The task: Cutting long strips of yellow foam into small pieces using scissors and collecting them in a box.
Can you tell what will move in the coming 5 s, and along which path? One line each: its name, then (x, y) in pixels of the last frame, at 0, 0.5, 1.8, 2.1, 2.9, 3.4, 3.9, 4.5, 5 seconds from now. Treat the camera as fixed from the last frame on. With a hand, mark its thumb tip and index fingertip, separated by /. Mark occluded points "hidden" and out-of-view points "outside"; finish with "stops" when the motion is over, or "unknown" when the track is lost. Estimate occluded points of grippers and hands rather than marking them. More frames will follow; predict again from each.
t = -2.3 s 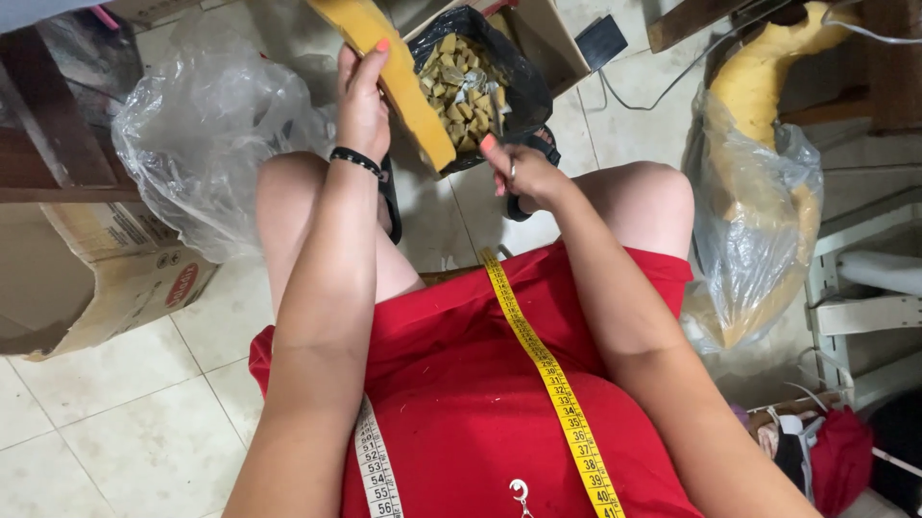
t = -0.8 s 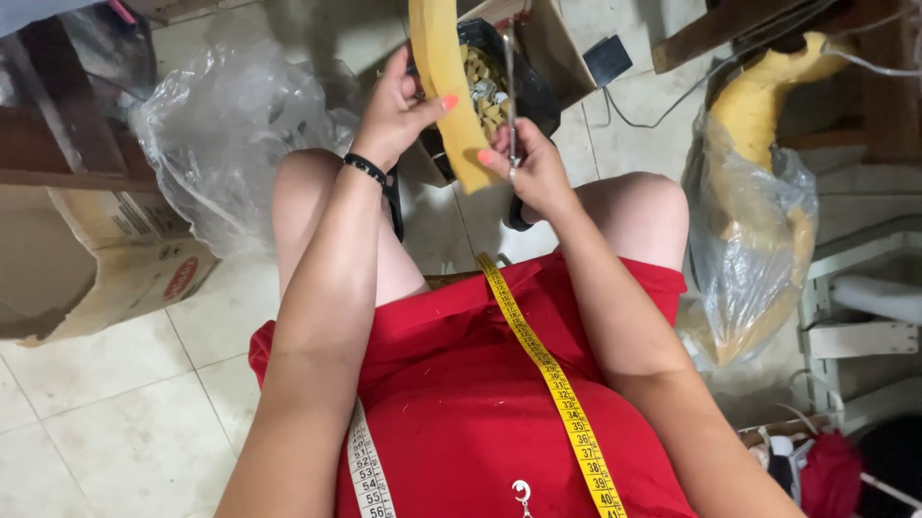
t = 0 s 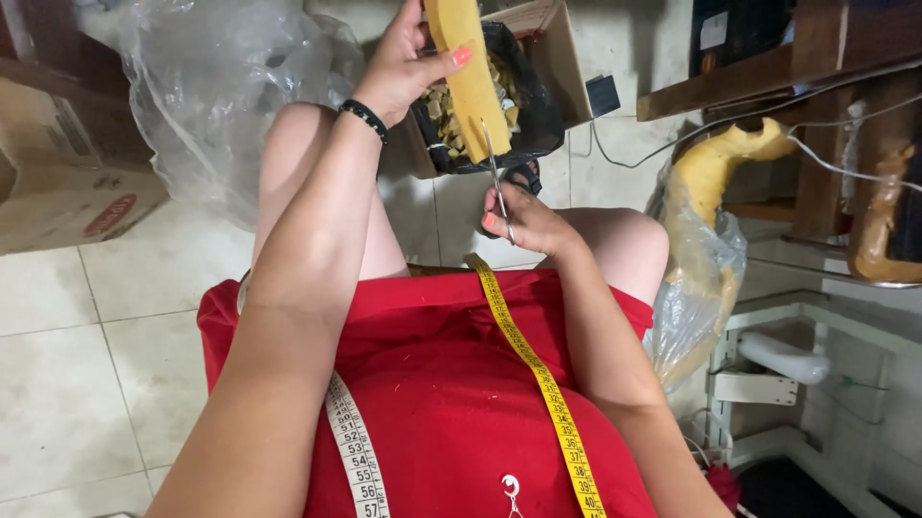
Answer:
metal scissors: (496, 181) (495, 168) (498, 160) (490, 163) (492, 159) (556, 145) (513, 128) (501, 124) (467, 148)
long yellow foam strip: (465, 65) (470, 63) (471, 66) (460, 66) (468, 69) (447, 24) (436, 52) (452, 75) (413, 118)
left hand: (468, 55)/(453, 5) (467, 51)/(450, 5) (471, 47)/(463, 16) (458, 32)/(448, 5) (471, 49)/(460, 24) (442, 13)/outside (504, 71)/(472, 47) (484, 104)/(453, 120) (475, 137)/(465, 95)
right hand: (480, 217)/(492, 216) (476, 209)/(503, 209) (477, 199)/(506, 200) (478, 209)/(503, 209) (471, 199)/(498, 202) (516, 181)/(532, 182) (487, 157)/(488, 159) (477, 163)/(504, 170) (454, 195)/(498, 175)

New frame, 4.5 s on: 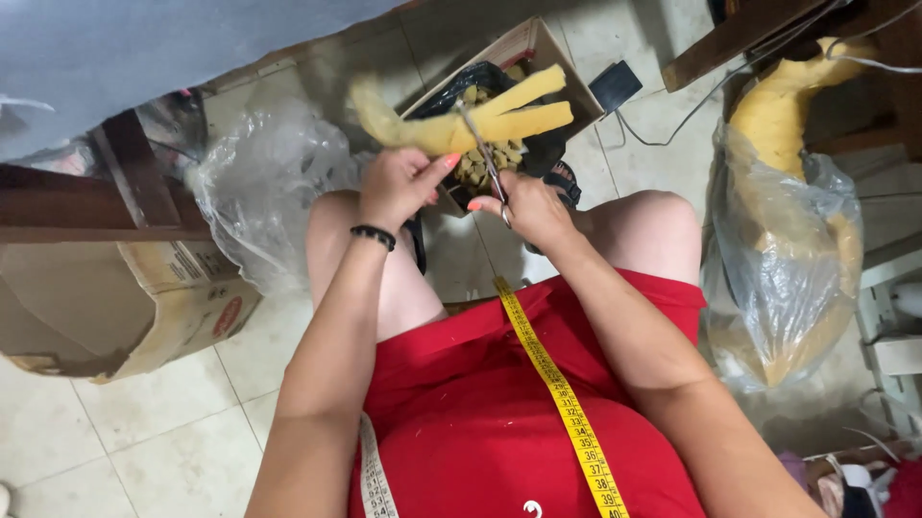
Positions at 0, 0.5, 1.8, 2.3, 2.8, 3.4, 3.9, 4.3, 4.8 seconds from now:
metal scissors: (487, 163) (469, 190) (446, 240) (495, 150) (480, 167) (496, 159) (540, 128) (547, 113) (545, 100)
long yellow foam strip: (439, 132) (423, 176) (398, 174) (343, 202) (292, 229) stops
short yellow foam strips: hidden hidden (435, 208) (309, 135) (250, 330) (232, 314) (382, 134) (470, 115) (467, 109)
left hand: (455, 156)/(437, 176) (470, 180)/(451, 147) (446, 231)/(421, 211) (314, 180)/(297, 156) (272, 341)/(261, 330) (257, 324)/(245, 309) (410, 159)/(396, 120) (485, 132)/(482, 127) (485, 135)/(477, 121)
right hand: (474, 204)/(504, 201) (467, 235)/(505, 205) (431, 253)/(446, 256) (474, 182)/(484, 189) (463, 202)/(479, 208) (483, 187)/(497, 216) (497, 172)/(508, 175) (482, 152)/(497, 131) (490, 134)/(497, 116)

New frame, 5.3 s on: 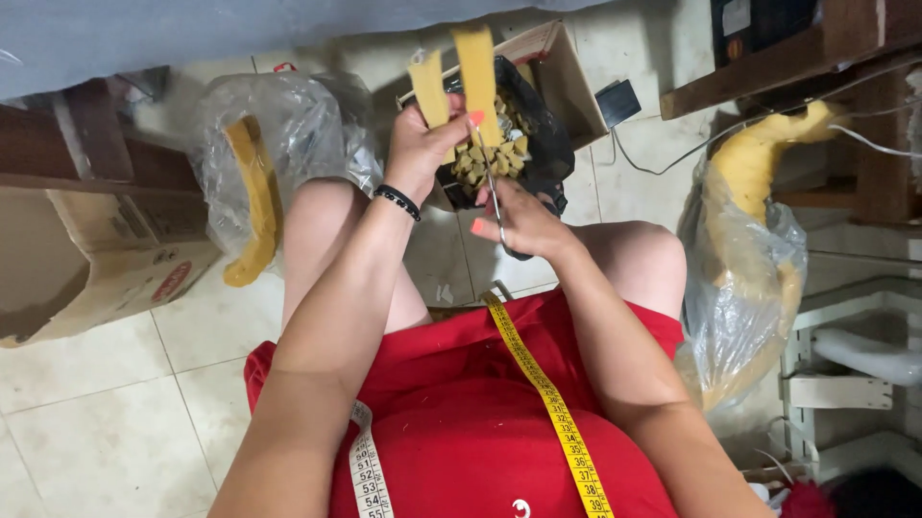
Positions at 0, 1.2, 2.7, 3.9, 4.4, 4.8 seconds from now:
metal scissors: (490, 180) (487, 176) (497, 156) (556, 163) (505, 175) (508, 175)
short yellow foam strips: (457, 92) (442, 99) (470, 136) (450, 117) (449, 139) (453, 149)
left hand: (478, 118)/(470, 106) (458, 98)/(453, 91) (479, 116)/(477, 97) (446, 100)/(445, 84) (454, 127)/(433, 129) (453, 142)/(439, 139)
right hand: (470, 224)/(481, 207) (472, 223)/(499, 218) (487, 207)/(489, 219) (549, 189)/(535, 213) (488, 200)/(490, 224) (488, 188)/(502, 215)

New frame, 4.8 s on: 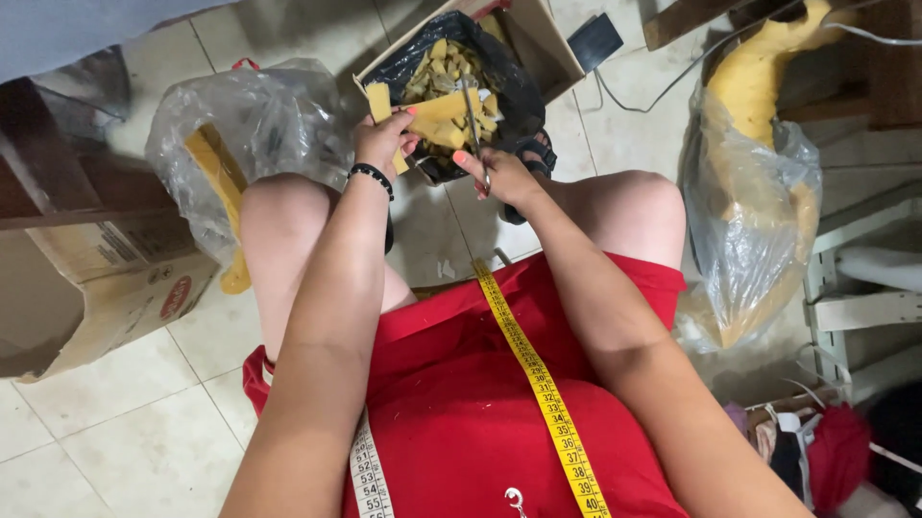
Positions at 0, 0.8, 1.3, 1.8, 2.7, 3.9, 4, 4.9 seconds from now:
metal scissors: (474, 137) (468, 149) (474, 152) (469, 149) (477, 172) (465, 148) stops
short yellow foam strips: (418, 118) (419, 129) (423, 133) (428, 133) (434, 142) (413, 116) stops
left hand: (415, 111)/(402, 110) (419, 126)/(412, 120) (421, 132)/(417, 123) (431, 134)/(428, 127) (437, 135)/(437, 127) (409, 129)/(398, 100) (410, 127)/(404, 105) (415, 132)/(420, 117)
right hand: (454, 154)/(475, 180) (451, 166)/(470, 192) (454, 167)/(478, 192) (451, 169)/(476, 194) (447, 181)/(473, 200) (448, 159)/(470, 197) stops

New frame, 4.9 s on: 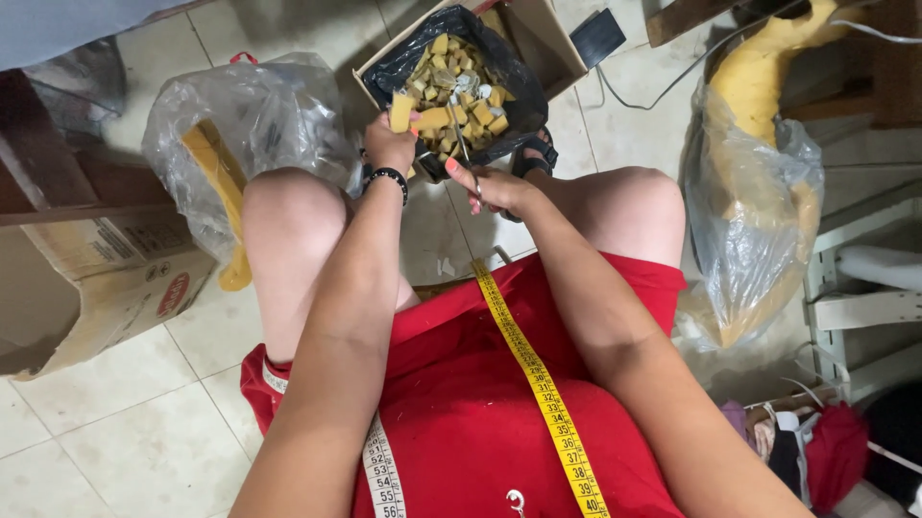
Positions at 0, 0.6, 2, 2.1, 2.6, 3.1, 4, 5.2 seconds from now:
metal scissors: (462, 148) (466, 153) (455, 158) (458, 155) (456, 149) (453, 150) (441, 149) (443, 154)
short yellow foam strips: (412, 117) (418, 124) (412, 120) (408, 118) (411, 115) (429, 125) (401, 110) (413, 124)
left hand: (413, 131)/(418, 115) (419, 139)/(423, 124) (427, 138)/(429, 127) (425, 136)/(425, 123) (423, 138)/(403, 120) (402, 135)/(432, 110) (378, 122)/(382, 105) (402, 134)/(406, 116)
right hand: (446, 162)/(463, 194) (442, 170)/(472, 196) (435, 176)/(462, 199) (439, 169)/(459, 199) (438, 167)/(459, 198) (436, 168)/(460, 202) (423, 165)/(444, 200) (423, 163)/(443, 196)

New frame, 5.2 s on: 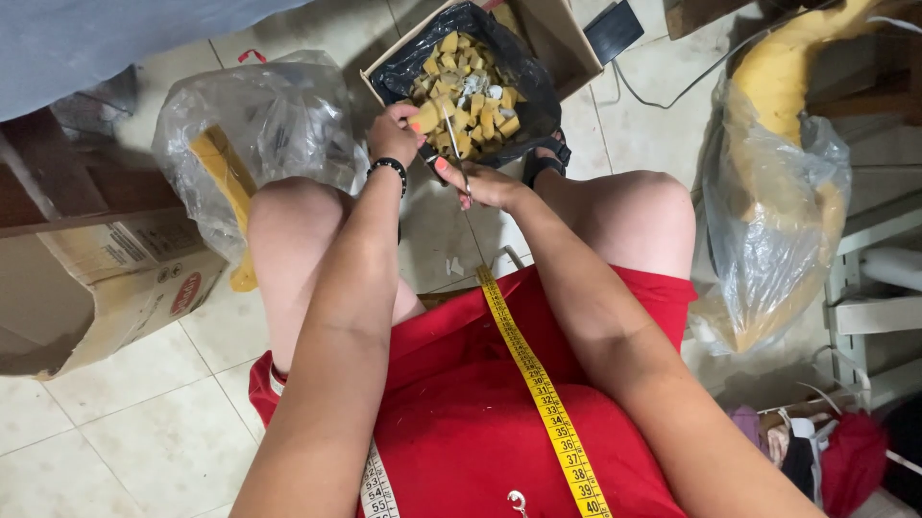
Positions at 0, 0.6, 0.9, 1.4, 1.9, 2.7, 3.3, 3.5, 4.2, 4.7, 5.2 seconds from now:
metal scissors: (455, 151) (461, 151) (452, 154) (449, 158) (452, 162) (513, 89) (516, 114) (527, 109) (505, 110) (532, 92) (539, 77)
long yellow foam strip: (236, 194) (236, 194) (236, 194) (236, 194) (236, 194) (236, 194) (259, 191) (252, 190) (238, 206) (380, 18) (454, 58)
left hand: (413, 128)/(418, 109) (416, 122)/(420, 109) (428, 131)/(434, 119) (428, 125)/(428, 114) (428, 127)/(430, 118) (428, 148)/(434, 122) (299, 254)/(274, 239) (278, 249)/(254, 231) (246, 231)/(221, 220) outside (445, 36)/(450, 22)
right hand: (435, 161)/(455, 193) (439, 160)/(462, 188) (434, 170)/(459, 201) (433, 176)/(456, 207) (431, 176)/(461, 202) (486, 103)/(493, 117) (494, 131)/(494, 156) (504, 125)/(500, 148) (475, 120)/(480, 152) (490, 116)/(487, 120) (470, 134)/(485, 102)

